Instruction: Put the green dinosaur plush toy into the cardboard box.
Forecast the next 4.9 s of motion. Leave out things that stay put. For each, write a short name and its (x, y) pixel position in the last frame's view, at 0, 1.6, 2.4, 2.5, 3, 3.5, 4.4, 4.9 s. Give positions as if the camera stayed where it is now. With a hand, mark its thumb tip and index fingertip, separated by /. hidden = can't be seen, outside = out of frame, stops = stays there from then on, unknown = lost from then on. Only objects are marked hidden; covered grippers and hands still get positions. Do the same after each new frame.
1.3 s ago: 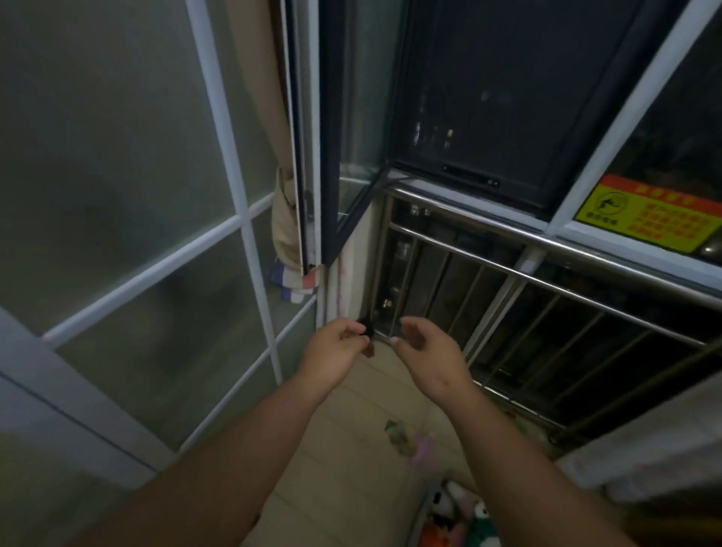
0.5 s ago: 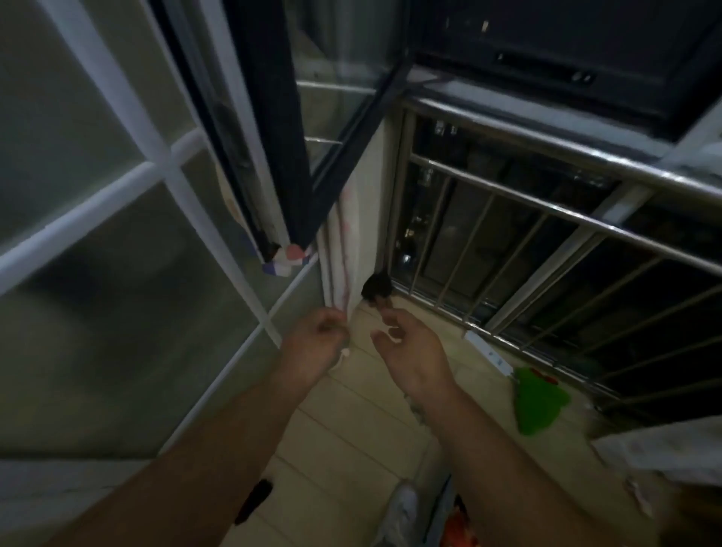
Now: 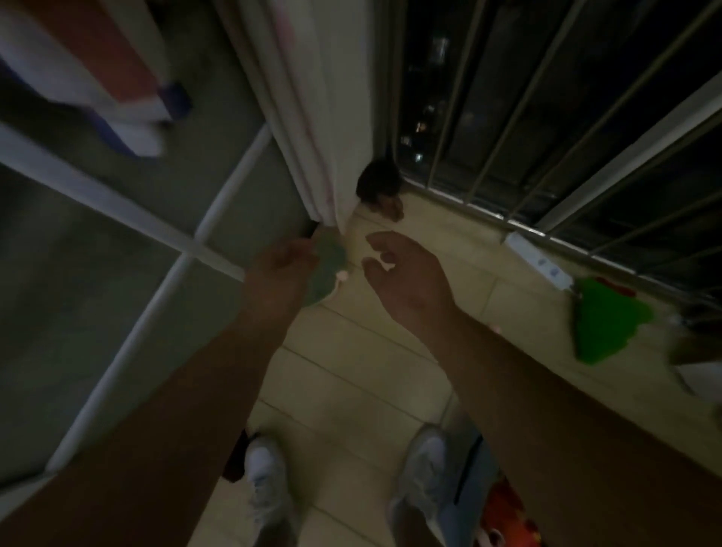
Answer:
green dinosaur plush toy: (324, 267) (315, 279) (336, 274) (341, 274) (370, 281) (513, 265) hidden hidden
left hand: (313, 254)/(322, 247) (312, 285)/(307, 265) (329, 261)/(334, 257) (336, 264)/(338, 257) (360, 269)/(360, 262) (481, 251)/(470, 230) unknown
right hand: (365, 259)/(369, 236) (324, 279)/(329, 283) (339, 274)/(348, 262) (344, 276)/(351, 264) (370, 279)/(388, 265) (510, 268)/(526, 237) unknown

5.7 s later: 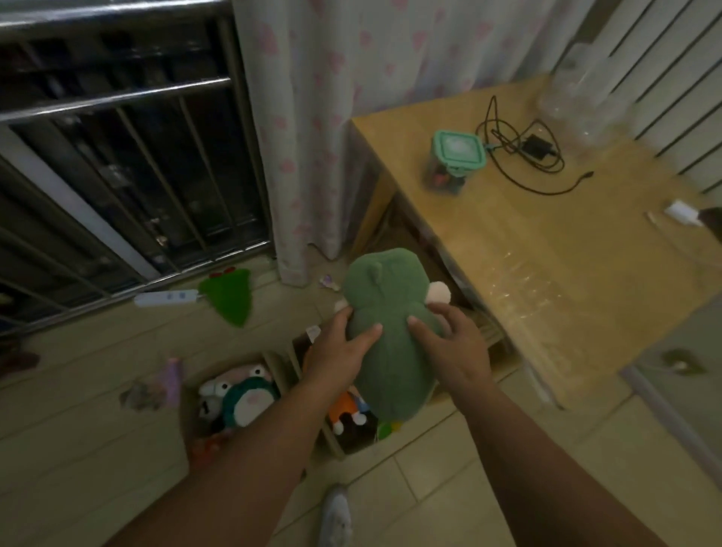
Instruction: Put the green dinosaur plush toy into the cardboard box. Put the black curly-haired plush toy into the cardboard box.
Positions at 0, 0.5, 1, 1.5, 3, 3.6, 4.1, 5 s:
green dinosaur plush toy: (391, 333) (379, 392) stops
black curly-haired plush doll: (16, 359) (16, 359) (16, 359) (16, 359) (16, 359) (16, 359) outside (11, 345)
left hand: (383, 320)/(368, 300) (354, 317)/(332, 292) (328, 305)/(308, 280) (174, 313)/(149, 289) outside outside outside outside
right hand: (411, 314)/(427, 301) (400, 310)/(410, 305) (369, 300)/(379, 288) (220, 302)/(230, 282) outside outside outside (12, 364)/(13, 334)

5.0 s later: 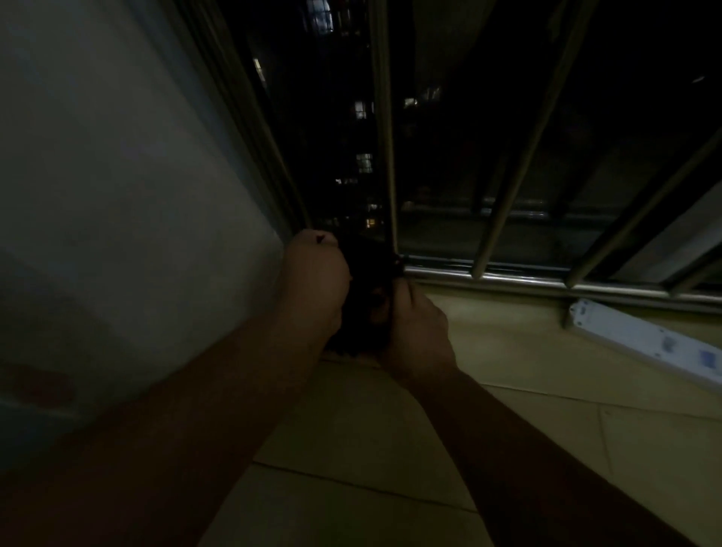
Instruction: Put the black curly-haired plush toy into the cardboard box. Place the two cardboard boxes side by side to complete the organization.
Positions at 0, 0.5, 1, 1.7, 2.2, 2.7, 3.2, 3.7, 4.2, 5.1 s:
black curly-haired plush doll: (363, 295) (518, 342) hidden hidden hidden hidden outside hidden hidden hidden
left hand: (329, 247)/(343, 245) (536, 219)/(545, 225) unknown
right hand: (360, 342)/(387, 278) (519, 390)/(557, 326) unknown

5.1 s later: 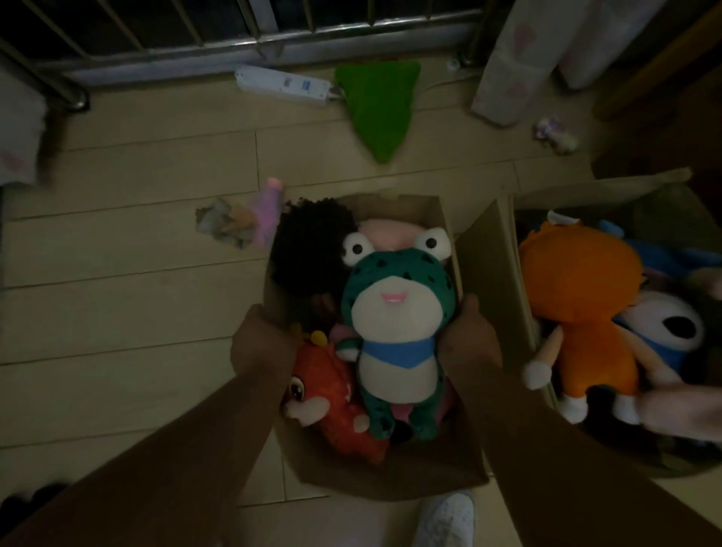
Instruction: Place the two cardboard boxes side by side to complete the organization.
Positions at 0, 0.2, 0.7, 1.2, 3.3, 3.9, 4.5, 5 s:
cardboard box with frog and red plush toys: (370, 344) (365, 346) (314, 345) (195, 260) (72, 178) (62, 163) stops
left hand: (291, 324)/(275, 322) (287, 325)/(278, 328) (205, 326)/(195, 330) outside outside outside (69, 29)/(63, 21) (267, 146)/(257, 123)
right hand: (451, 323)/(464, 301) (440, 316)/(449, 298) (400, 301)/(411, 269) (237, 192)/(250, 170) (12, 86)/(41, 83) (94, 24)/(117, 1) (214, 60)/(237, 25) (429, 181)/(444, 126)

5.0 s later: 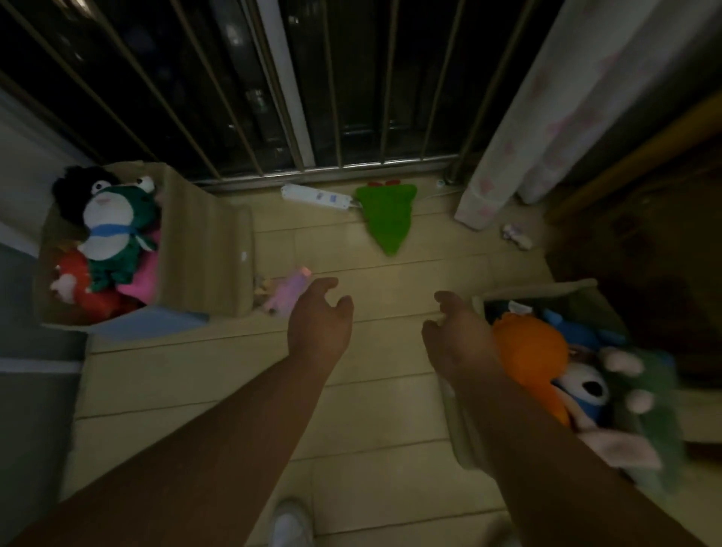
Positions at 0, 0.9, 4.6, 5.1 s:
left hand: (347, 296)/(339, 281) (504, 342)/(487, 324) unknown
right hand: (430, 320)/(436, 288) (581, 358)/(577, 331) unknown

